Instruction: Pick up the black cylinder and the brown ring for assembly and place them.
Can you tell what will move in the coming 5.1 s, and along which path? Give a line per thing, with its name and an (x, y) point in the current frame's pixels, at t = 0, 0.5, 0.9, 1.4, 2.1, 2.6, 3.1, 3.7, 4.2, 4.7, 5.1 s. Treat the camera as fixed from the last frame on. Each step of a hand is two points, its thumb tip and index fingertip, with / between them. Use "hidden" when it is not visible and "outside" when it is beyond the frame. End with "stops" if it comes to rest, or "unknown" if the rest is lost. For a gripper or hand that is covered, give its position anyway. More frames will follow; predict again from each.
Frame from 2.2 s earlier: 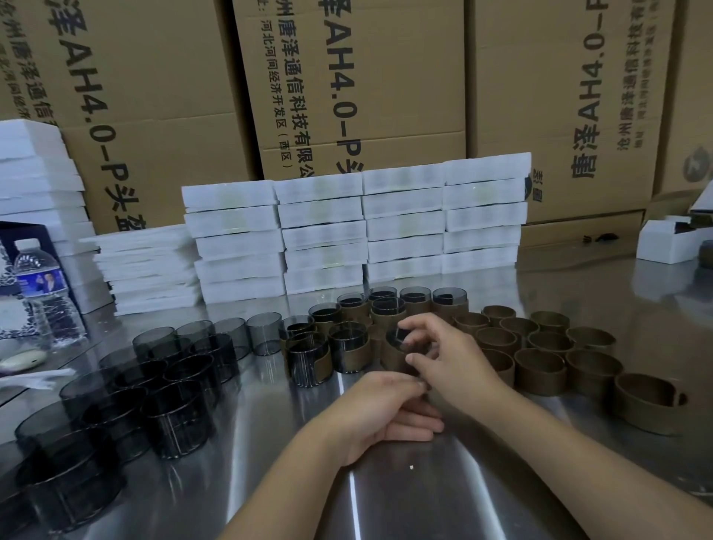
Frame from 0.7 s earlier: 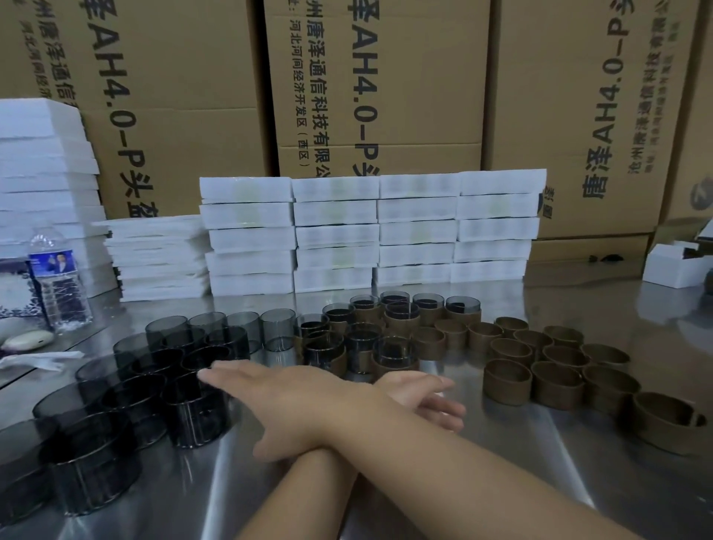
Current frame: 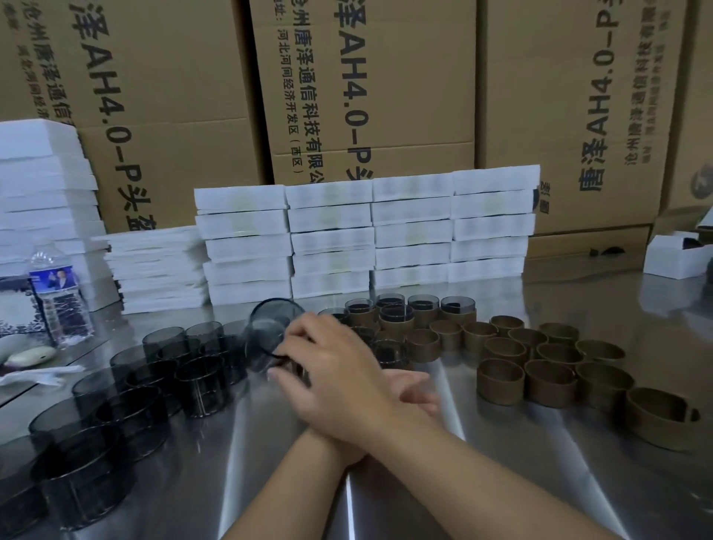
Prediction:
smoky black glass cylinder: (273, 332) (429, 313) (411, 342) (404, 344) (416, 347) (427, 352) (426, 359) (427, 364) (416, 351) (405, 340) (406, 343)
right hand: (273, 364)/(277, 354) (423, 339)/(427, 329) (404, 374)/(405, 362) (405, 354)/(397, 355) (392, 369)/(404, 308) (393, 369)/(417, 328) (401, 357)/(427, 336) (423, 326)/(424, 341) (433, 327)/(414, 311) (415, 353)/(409, 302) (397, 363)/(408, 302)

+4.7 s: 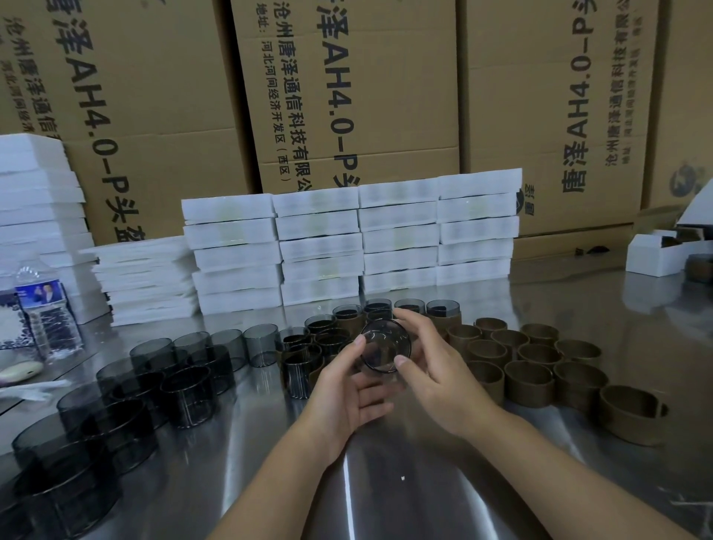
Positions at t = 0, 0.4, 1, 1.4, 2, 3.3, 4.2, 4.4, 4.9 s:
smoky black glass cylinder: (384, 346) (386, 349) (401, 346) (401, 348) (395, 348) (404, 350) (401, 346) (397, 347) (407, 351)
left hand: (368, 341)/(391, 346) (370, 343)/(394, 350) (394, 360)/(402, 343) (398, 363)/(391, 327) (403, 377)/(393, 350) (412, 367)/(411, 355) (402, 355)/(414, 346) (407, 357)/(416, 350) (409, 362)/(409, 346)
right hand: (394, 358)/(387, 309) (377, 369)/(388, 308) (390, 338)/(403, 311) (407, 334)/(400, 309) (380, 345)/(387, 333) (387, 336)/(389, 348) (401, 320)/(378, 345) (398, 325)/(379, 346) (387, 337)/(395, 341)

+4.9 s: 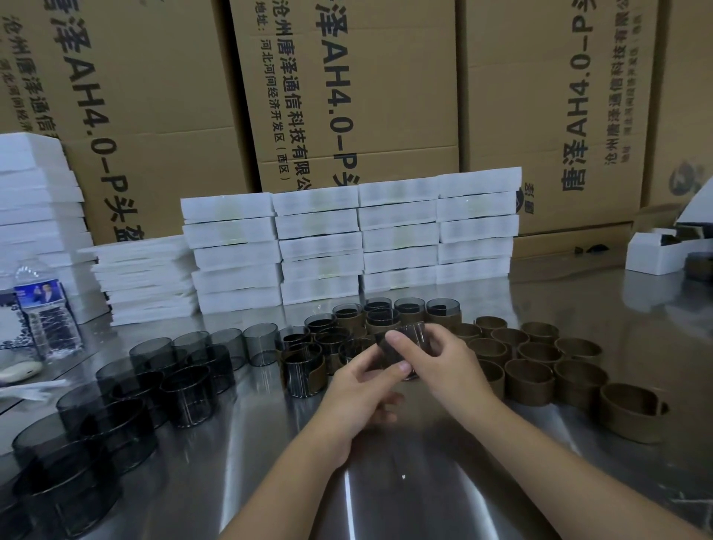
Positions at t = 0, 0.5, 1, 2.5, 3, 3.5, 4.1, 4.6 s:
smoky black glass cylinder: (408, 350) (403, 350) (405, 350) (393, 345) (406, 347) (411, 349) (409, 350) (401, 357)
left hand: (410, 361)/(410, 345) (409, 362)/(413, 348) (408, 361)/(419, 354) (377, 339)/(410, 365) (386, 344)/(414, 387) (392, 343)/(410, 382) (392, 346)/(411, 380) (391, 347)/(408, 352)
right hand: (388, 336)/(395, 339) (403, 322)/(392, 347) (410, 315)/(383, 345) (371, 368)/(385, 311) (378, 348)/(388, 324) (386, 336)/(390, 328) (393, 326)/(391, 324) (411, 315)/(388, 342)

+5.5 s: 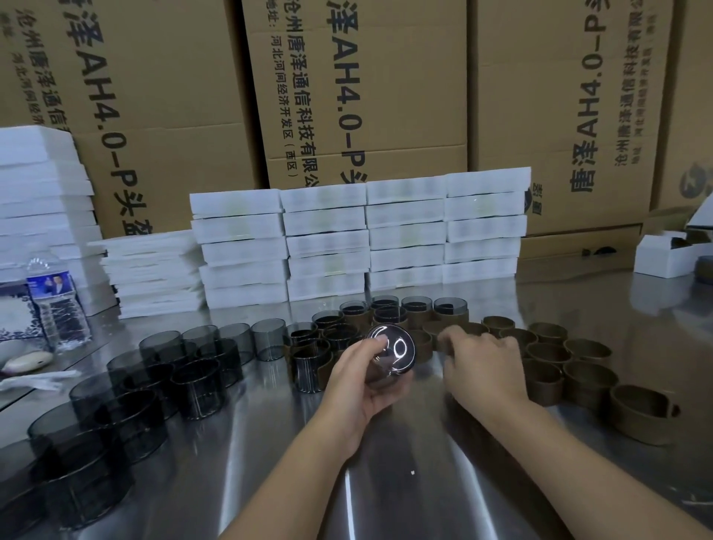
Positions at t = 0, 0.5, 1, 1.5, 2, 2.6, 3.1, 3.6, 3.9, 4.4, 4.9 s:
smoky black glass cylinder: (389, 353) (385, 353) (384, 356) (390, 351) (392, 349) (408, 351) (411, 356) (408, 357) (392, 369) stops
brown ring sleeve: (451, 340) (417, 315) (399, 331) (400, 331) (402, 345) (412, 344) (413, 356) (411, 357) (396, 363) (401, 365) (402, 367)
left hand: (386, 342)/(393, 344) (377, 327)/(385, 322) (386, 329)/(395, 330) (392, 347)/(395, 330) (396, 360)/(388, 327) (401, 345)/(416, 337) (396, 339)/(420, 335) (384, 337)/(412, 339) (368, 326)/(415, 353) (361, 323)/(404, 343) (353, 320)/(407, 337)
right hand: (449, 345)/(439, 332) (423, 326)/(418, 296) (395, 356)/(386, 305) (400, 335)/(406, 293) (411, 340)/(402, 317) (423, 313)/(391, 336) (424, 314)/(395, 339) (423, 314)/(395, 338) (403, 328)/(387, 351) (402, 325)/(388, 350) (408, 330)/(384, 348)

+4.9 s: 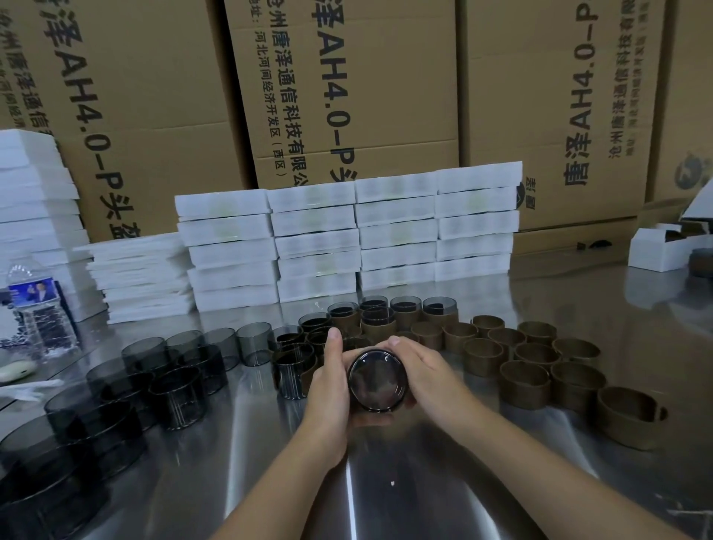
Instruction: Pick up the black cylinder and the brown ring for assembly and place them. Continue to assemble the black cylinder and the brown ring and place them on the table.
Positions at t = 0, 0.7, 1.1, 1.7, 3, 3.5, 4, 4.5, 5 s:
smoky black glass cylinder: (377, 380) (373, 380) (381, 393) (394, 380) (381, 392) (355, 396) (352, 393) (327, 387) (335, 386)
brown ring sleeve: (377, 376) (374, 377) (380, 383) (394, 388) (381, 403) (355, 408) (352, 405) (329, 397) (337, 395)
smoky black glass cylinder: (178, 399) (178, 399) (178, 399) hidden (216, 375) (231, 375) (241, 362) (261, 358) (273, 351)
black cylinder with brown sleeve: hidden hidden hidden (339, 361) (339, 361) (339, 361) (339, 361) (346, 355) (357, 358)
black cylinder with brown sleeve: (294, 372) (294, 372) (294, 372) (294, 372) (294, 372) (294, 372) (294, 372) (308, 358) (320, 352)
left hand: (332, 325)/(388, 341) (327, 323)/(383, 344) (339, 335)/(377, 357) (229, 369)/(183, 370) (254, 376)/(185, 380) (257, 377)/(186, 380) (269, 359)/(214, 368) (293, 357)/(238, 355) (300, 348)/(252, 349)
right hand: (390, 335)/(364, 353) (386, 334)/(360, 351) (373, 346)/(361, 359) (377, 361)/(406, 377) (365, 380)/(387, 393) (353, 397)/(363, 386) (356, 408)/(368, 395) (352, 419)/(345, 367) (338, 429)/(321, 391)

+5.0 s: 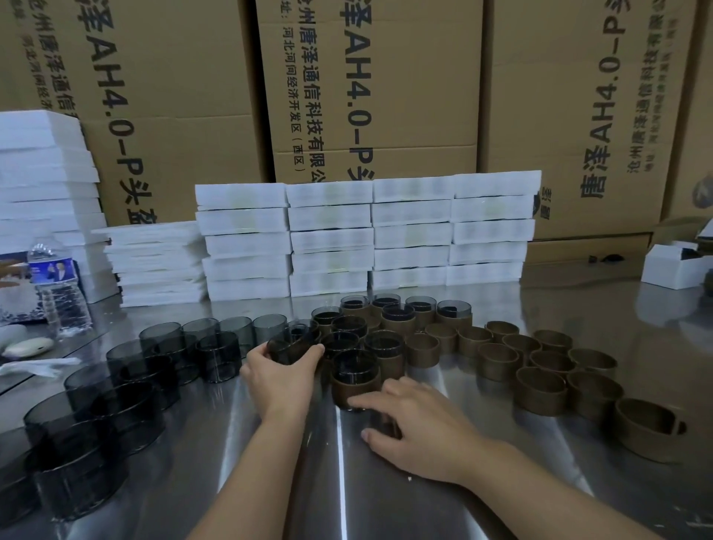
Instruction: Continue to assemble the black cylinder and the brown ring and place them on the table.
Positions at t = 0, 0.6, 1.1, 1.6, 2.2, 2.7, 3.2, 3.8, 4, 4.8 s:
smoky black glass cylinder: (355, 380) (380, 364) hidden hidden (342, 354) stops
brown ring sleeve: (355, 390) (377, 375) hidden hidden hidden hidden hidden (336, 370) stops
smoky black glass cylinder: (292, 343) (344, 336) (396, 368) (382, 365) (382, 355) (393, 364) (402, 370) (410, 375) (409, 377) (408, 385)
black cylinder with brown sleeve: (385, 353) (416, 347) (422, 343) hidden hidden hidden hidden hidden hidden (384, 343)
black cylinder with brown sleeve: (340, 346) (336, 351) (333, 355) (307, 360) stops
left hand: (318, 342)/(270, 340) (372, 345)/(336, 321) (418, 382)/(391, 353) (406, 382)/(377, 354) (407, 381)/(379, 324) (396, 396)/(394, 329) (414, 411)/(404, 329) (427, 415)/(417, 342) (428, 418)/(416, 343) (429, 418)/(416, 349)
right hand: (356, 423)/(339, 385) (380, 388)/(377, 370) (407, 373)/(434, 327) (424, 389)/(398, 363) (389, 365)/(384, 348) (377, 379)/(388, 350) (376, 382)/(391, 341) (385, 370)/(407, 355) (385, 369)/(408, 357) (408, 340)/(417, 366)

